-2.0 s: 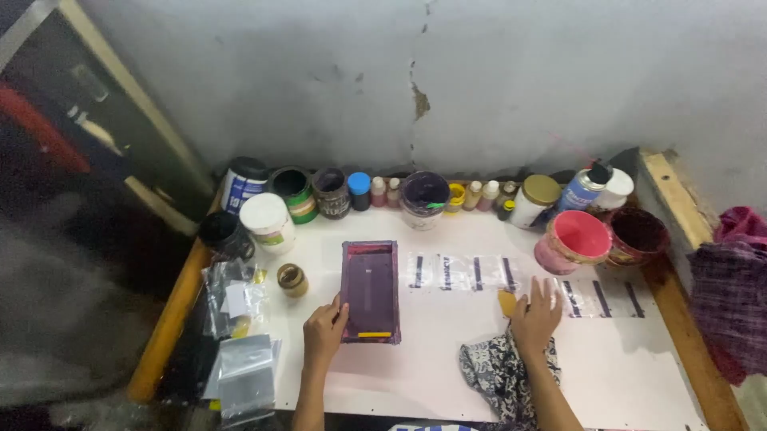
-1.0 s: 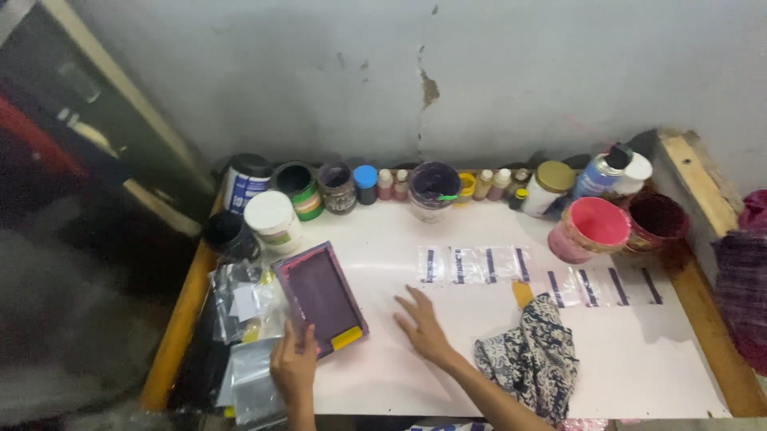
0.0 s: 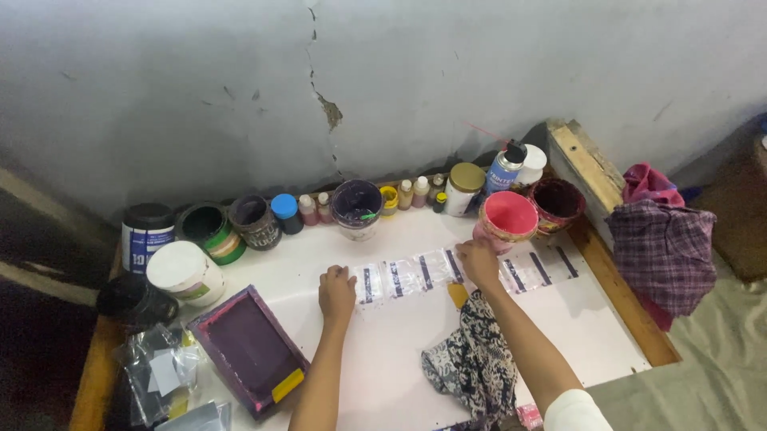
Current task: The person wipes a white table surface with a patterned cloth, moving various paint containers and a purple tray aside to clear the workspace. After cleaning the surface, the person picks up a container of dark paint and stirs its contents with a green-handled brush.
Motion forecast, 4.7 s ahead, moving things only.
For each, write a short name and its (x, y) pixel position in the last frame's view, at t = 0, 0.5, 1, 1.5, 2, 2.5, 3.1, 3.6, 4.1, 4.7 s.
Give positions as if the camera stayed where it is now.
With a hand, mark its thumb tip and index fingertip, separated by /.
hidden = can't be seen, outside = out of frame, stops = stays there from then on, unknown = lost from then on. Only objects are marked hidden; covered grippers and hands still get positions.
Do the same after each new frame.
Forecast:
clear plastic strip with purple stripes: (410, 277) (411, 274) (475, 280) (519, 271) stops
black-and-white patterned cloth: (470, 365) (470, 365) (470, 365) (470, 365) (470, 365) (470, 365) (474, 373) (419, 382) (414, 370) (412, 364)
left hand: (353, 278)/(346, 270) (354, 273)/(354, 273) (416, 276)/(407, 260) (473, 276)/(459, 266) (477, 277)/(463, 266) (484, 275)/(465, 266) (479, 343)/(464, 324) (389, 345)/(385, 353) (373, 345)/(371, 351) (360, 338)/(363, 342)
right hand: (459, 255)/(455, 250) (461, 254)/(459, 249) (534, 266)/(539, 253) (572, 255)/(579, 237) (576, 244)/(584, 236) (574, 250)/(575, 238) (519, 314)/(520, 303) (426, 333)/(425, 321) (421, 327)/(416, 325) (412, 351)/(409, 328)

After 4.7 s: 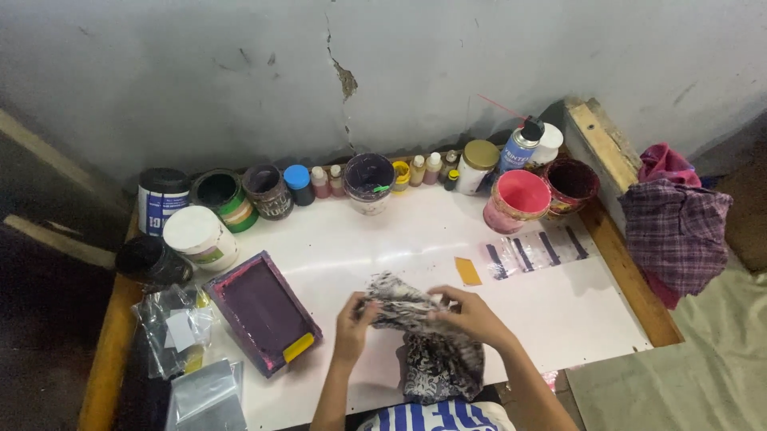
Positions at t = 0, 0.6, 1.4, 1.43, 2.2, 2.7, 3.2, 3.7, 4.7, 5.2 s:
black-and-white patterned cloth: (425, 332) (415, 309) (402, 319) (404, 320) (402, 337) (412, 321) (408, 307) stops
left hand: (376, 304)/(378, 309) (382, 301)/(363, 277) (375, 314)/(368, 296) (377, 314)/(369, 297) (375, 315)/(366, 302) (378, 314)/(373, 301) stops
right hand: (427, 317)/(423, 297) (455, 280)/(463, 268) (375, 301)/(385, 281) (382, 296)/(392, 283) (387, 321)/(381, 310) (411, 281)/(428, 257) stops

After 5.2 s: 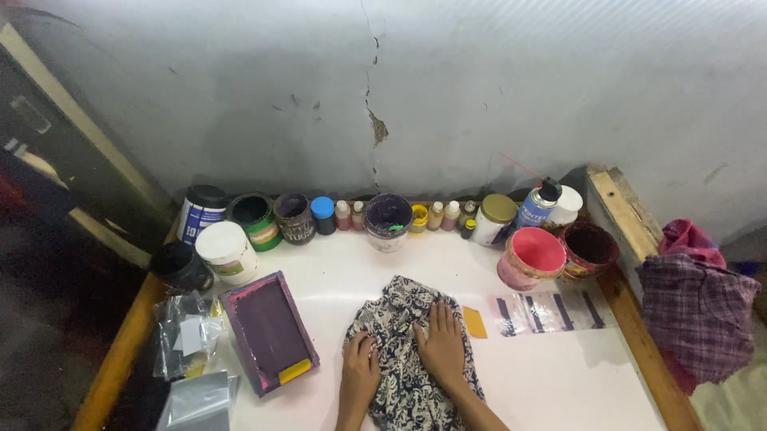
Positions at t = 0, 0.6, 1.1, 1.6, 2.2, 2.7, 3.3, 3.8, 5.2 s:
black-and-white patterned cloth: (407, 354) (405, 360) (407, 351) (405, 340) (409, 346) (409, 360) (407, 350) (408, 345) (424, 364)
left hand: (375, 350)/(375, 339) (372, 351)/(373, 339) (373, 350)/(374, 338) (373, 348)/(372, 337) (387, 357)/(381, 340) (384, 351)/(378, 335) (383, 352)/(378, 337) (385, 352)/(380, 338) (388, 355)/(384, 356)
right hand: (413, 324)/(434, 302) (413, 325)/(436, 302) (414, 324)/(435, 302) (412, 322)/(433, 300) (411, 321)/(434, 300) (410, 319)/(432, 299) (396, 303)/(416, 284) (395, 310)/(411, 289) (430, 331)/(436, 311)

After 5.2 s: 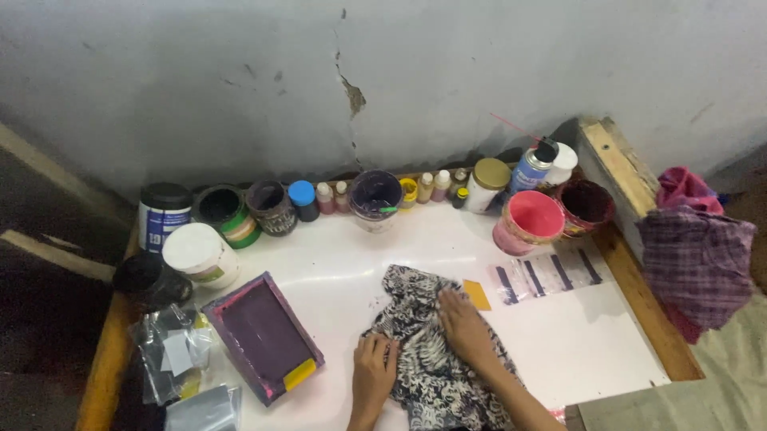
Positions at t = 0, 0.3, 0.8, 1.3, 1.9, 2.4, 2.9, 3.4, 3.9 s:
black-and-white patterned cloth: (434, 347) (405, 337) (424, 336) (381, 324) (410, 353) (353, 308) (399, 294) (374, 313) (411, 297)
left hand: (397, 344)/(392, 345) (374, 346)/(379, 350) (385, 346)/(382, 359) (368, 345)/(374, 351) (366, 344)/(371, 348) (363, 343)/(350, 335) (368, 337)/(363, 327) (368, 343)/(374, 345) (373, 339)/(370, 332)
right hand: (436, 313)/(439, 291) (383, 298)/(384, 281) (416, 299)/(418, 280) (351, 280)/(349, 263) (378, 343)/(370, 317) (318, 288)/(306, 265) (395, 261)/(399, 238) (332, 308)/(326, 280) (415, 267)/(427, 244)

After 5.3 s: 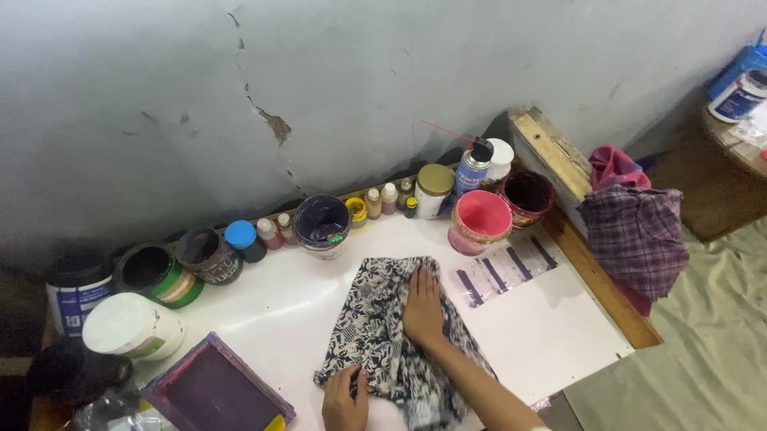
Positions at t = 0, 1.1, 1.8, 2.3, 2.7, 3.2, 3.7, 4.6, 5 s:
black-and-white patterned cloth: (398, 338) (420, 386) (413, 374) (365, 382) (390, 362) (406, 386) (376, 337) (374, 342) (366, 324)
left hand: (363, 373)/(359, 367) (383, 381)/(372, 371) (373, 379)/(360, 366) (339, 383)/(335, 374) (389, 387)/(357, 353) (365, 382)/(354, 371) (347, 377)/(334, 361) (354, 371)/(349, 364) (367, 373)/(348, 358)
right hand: (415, 300)/(416, 269) (407, 344)/(385, 313) (413, 330)/(393, 303) (331, 344)/(306, 331) (384, 343)/(378, 316) (395, 309)/(393, 311) (321, 319)/(324, 291) (347, 329)/(349, 297) (333, 276)/(354, 251)

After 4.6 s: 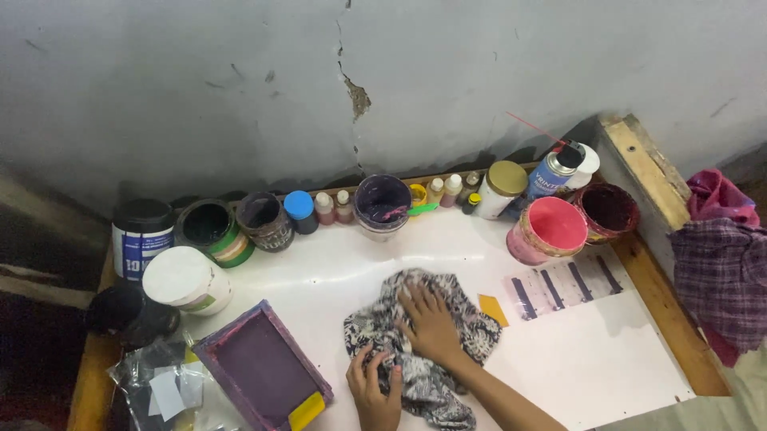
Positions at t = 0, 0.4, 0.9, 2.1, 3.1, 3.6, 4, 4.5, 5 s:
black-and-white patterned cloth: (418, 339) (413, 319) (423, 323) (480, 403) (435, 319) (430, 356) (428, 407) (438, 402) (446, 402)
left hand: (395, 364)/(389, 356) (406, 368)/(389, 349) (397, 370)/(394, 363) (430, 393)/(414, 368) (410, 374)/(394, 352) (410, 378)/(390, 353) (399, 377)/(389, 351) (394, 386)/(376, 373) (388, 404)/(386, 370)
right hand: (393, 321)/(398, 288) (386, 264)/(409, 242) (426, 291)/(432, 264) (479, 391)/(479, 356) (417, 278)/(428, 251) (431, 341)/(412, 312) (421, 399)/(412, 376) (423, 389)/(415, 356) (457, 407)/(446, 384)

